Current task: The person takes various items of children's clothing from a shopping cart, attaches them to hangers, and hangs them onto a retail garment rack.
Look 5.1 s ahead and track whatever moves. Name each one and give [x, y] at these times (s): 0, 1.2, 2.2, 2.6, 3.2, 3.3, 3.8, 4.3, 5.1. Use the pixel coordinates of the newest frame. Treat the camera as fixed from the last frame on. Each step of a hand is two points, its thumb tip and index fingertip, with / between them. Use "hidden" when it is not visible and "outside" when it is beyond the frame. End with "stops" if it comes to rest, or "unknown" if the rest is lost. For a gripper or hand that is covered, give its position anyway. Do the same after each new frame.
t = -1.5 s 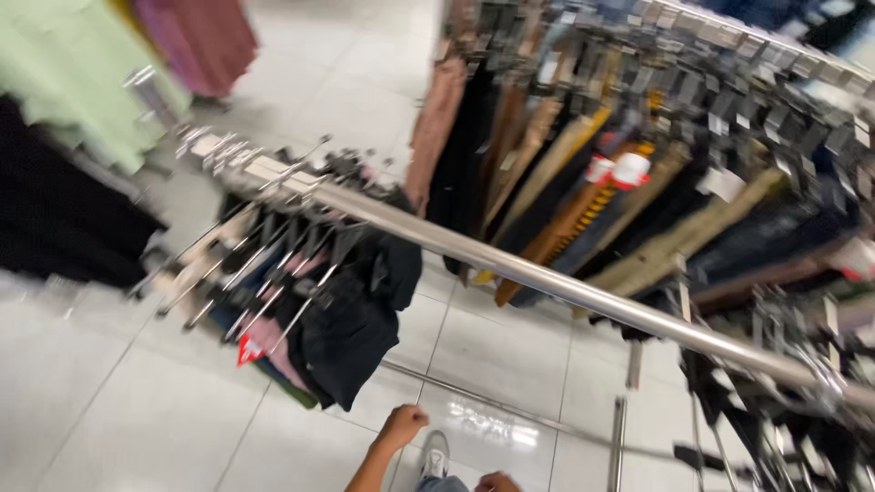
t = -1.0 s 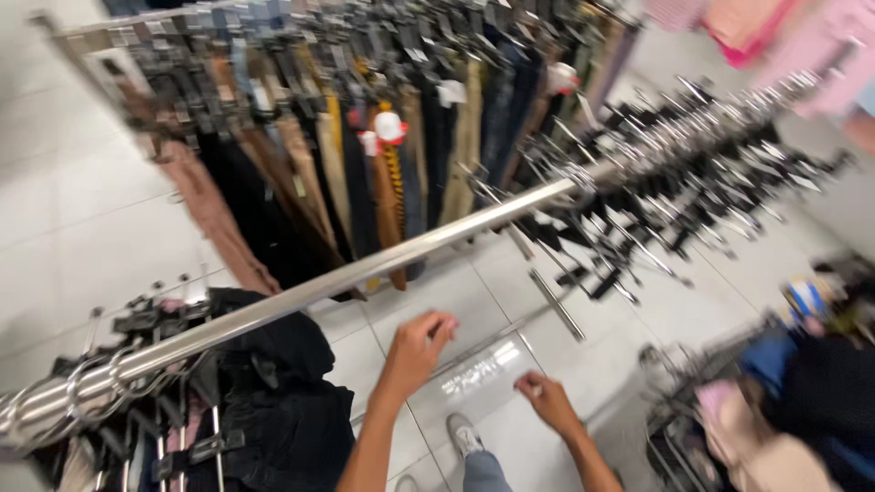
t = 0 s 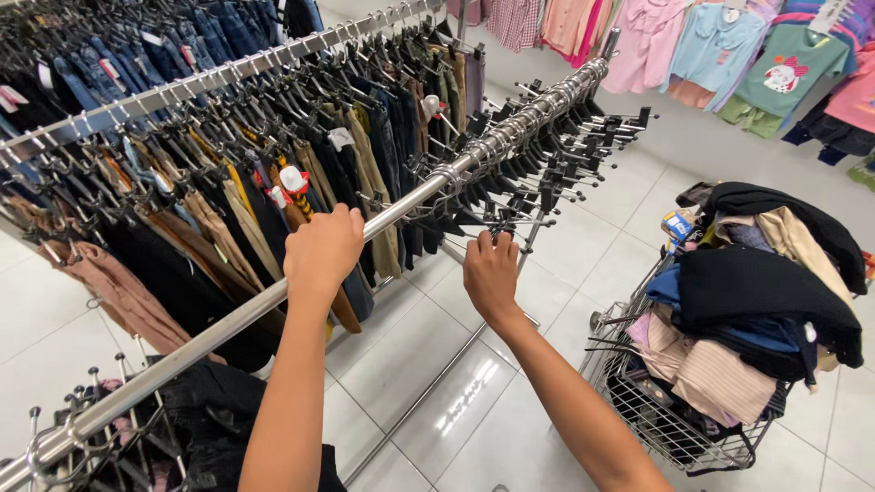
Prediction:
black clip hanger with metal hook: [448, 221] [430, 254] [703, 374] [780, 347] [789, 262] [784, 255] stops
black children's jeans with Donald Duck print: [759, 290] [759, 290] [759, 290] [759, 290] [759, 290] [759, 290] [759, 290] [762, 292] [768, 309]
left hand: [354, 215]/[342, 230] [370, 210]/[348, 228] [645, 331]/[650, 328] [736, 306]/[741, 300] [752, 229]/[747, 228] [749, 222]/[745, 222] [746, 218]/[731, 214] [716, 289]/[684, 266] [726, 318]/[692, 290]
right hand: [472, 254]/[475, 255] [471, 284]/[472, 289] [750, 405]/[747, 411] [799, 352]/[790, 346] [816, 256]/[812, 254] [809, 248]/[806, 246] [806, 251]/[816, 240] [808, 309]/[828, 309] [802, 309]/[814, 324]

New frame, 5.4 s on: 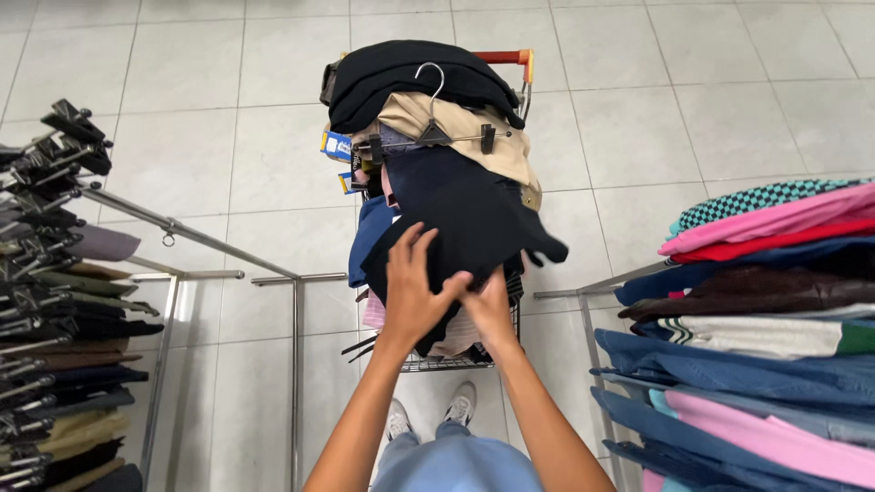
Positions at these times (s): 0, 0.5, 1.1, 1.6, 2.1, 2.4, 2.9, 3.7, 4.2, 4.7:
black children's jeans with Donald Duck print: [462, 239] [438, 341] [442, 444] outside outside outside outside outside outside outside
left hand: [466, 273]/[433, 231] [413, 340]/[404, 312] [428, 468]/[424, 414] outside outside outside outside outside outside outside
right hand: [446, 280]/[480, 243] [403, 383]/[416, 354] [441, 462]/[449, 442] outside outside outside outside outside outside outside

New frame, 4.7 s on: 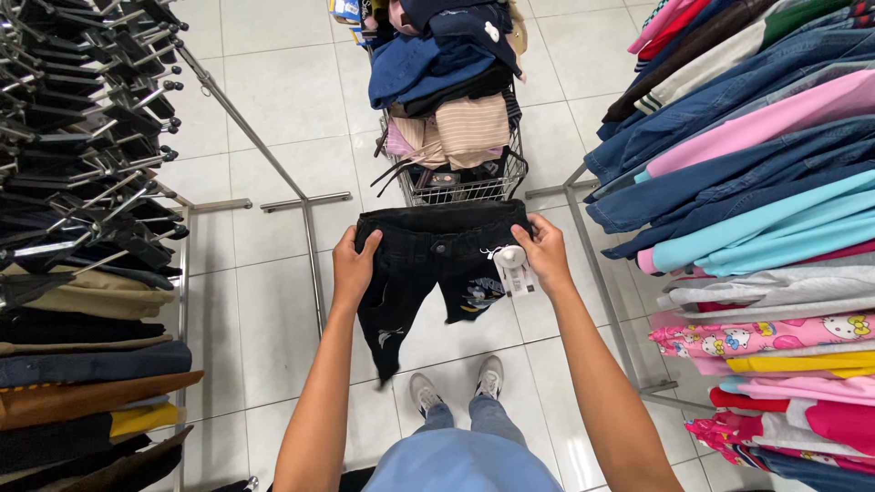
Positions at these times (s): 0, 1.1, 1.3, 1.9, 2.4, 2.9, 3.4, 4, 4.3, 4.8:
black children's jeans with Donald Duck print: [435, 271] [454, 82] [453, 35] [446, 46] [431, 55] [435, 31] [437, 37] [440, 60] [441, 63] [440, 45]
left hand: [378, 231]/[374, 235] [380, 20]/[384, 49] outside [397, 16]/[392, 28] [396, 12]/[394, 13] outside outside [395, 14]/[385, 15] [394, 17]/[383, 18] outside
right hand: [513, 223]/[519, 214] [535, 14]/[529, 21] outside outside outside outside outside outside outside outside

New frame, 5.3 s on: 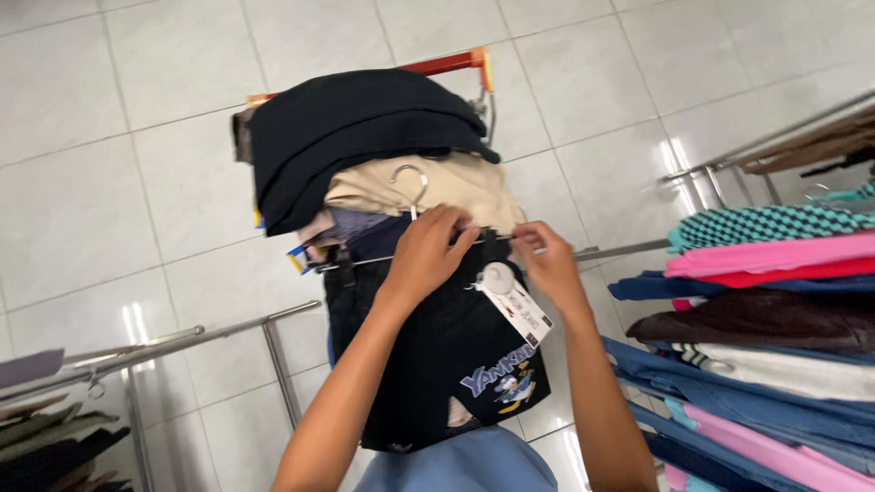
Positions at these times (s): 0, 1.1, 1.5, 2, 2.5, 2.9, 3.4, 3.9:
black clip hanger with metal hook: [410, 243] [409, 236] [404, 237] [409, 237] [415, 237] [422, 238] [416, 239] [414, 350]
black children's jeans with Donald Duck print: [437, 348] [455, 329] [454, 331] [458, 330] [454, 330] [445, 333] [436, 346] [440, 425]
left hand: [476, 230]/[469, 219] [518, 171]/[481, 196] [511, 160]/[474, 186] [514, 167]/[479, 192] [511, 172]/[483, 196] [333, 287]/[320, 284] [344, 272]/[332, 264] [331, 373]/[311, 350]
right hand: [519, 240]/[514, 230] [491, 245]/[493, 236] [500, 245]/[500, 238] [502, 238]/[502, 235] [501, 237]/[501, 230] [503, 207]/[503, 200] [420, 246]/[423, 233] [432, 363]/[416, 347]

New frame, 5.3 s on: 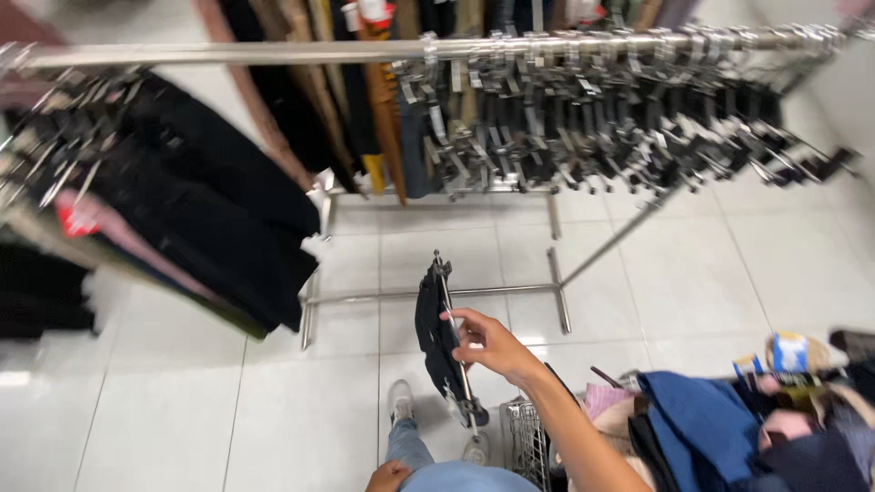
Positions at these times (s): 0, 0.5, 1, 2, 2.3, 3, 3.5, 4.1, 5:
black clip hanger with metal hook: [454, 335] [324, 326] [201, 207] [122, 115] [124, 110] [127, 119] stops
black children's jeans with Donald Duck print: [437, 339] [341, 367] [232, 288] [193, 200] [188, 200] [210, 189] [227, 201] [241, 232] [282, 262]
left hand: [415, 463]/[412, 467] [359, 456]/[364, 458] [160, 316]/[101, 295] [35, 69]/[23, 33] [58, 75]/[4, 27] [194, 246]/[172, 247] [216, 254]/[203, 259] [252, 279]/[245, 289] [296, 317]/[288, 325]
right hand: [452, 353]/[440, 319] [313, 312]/[308, 288] [183, 215]/[202, 179] [116, 120]/[134, 96] [134, 128]/[133, 93] [269, 234]/[274, 219] [272, 246]/[272, 232] [292, 277]/[289, 268] [320, 307]/[316, 299]

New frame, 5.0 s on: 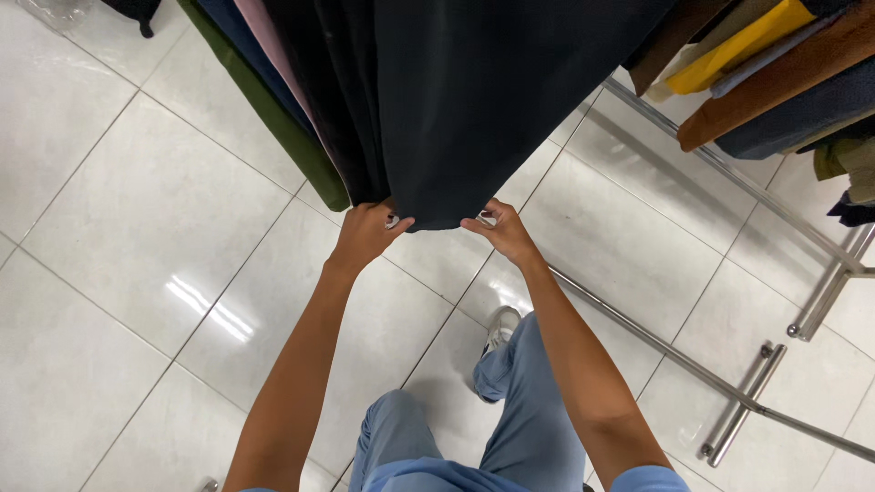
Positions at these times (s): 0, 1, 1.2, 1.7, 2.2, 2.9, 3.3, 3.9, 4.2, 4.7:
left hand: [414, 218]/[393, 221] [379, 359]/[377, 378] [391, 438]/[397, 439] [465, 473]/[460, 474] [618, 365]/[614, 370] unknown
right hand: [459, 226]/[462, 208] [460, 288]/[456, 300] [456, 373]/[465, 387] outside [807, 473]/outside unknown

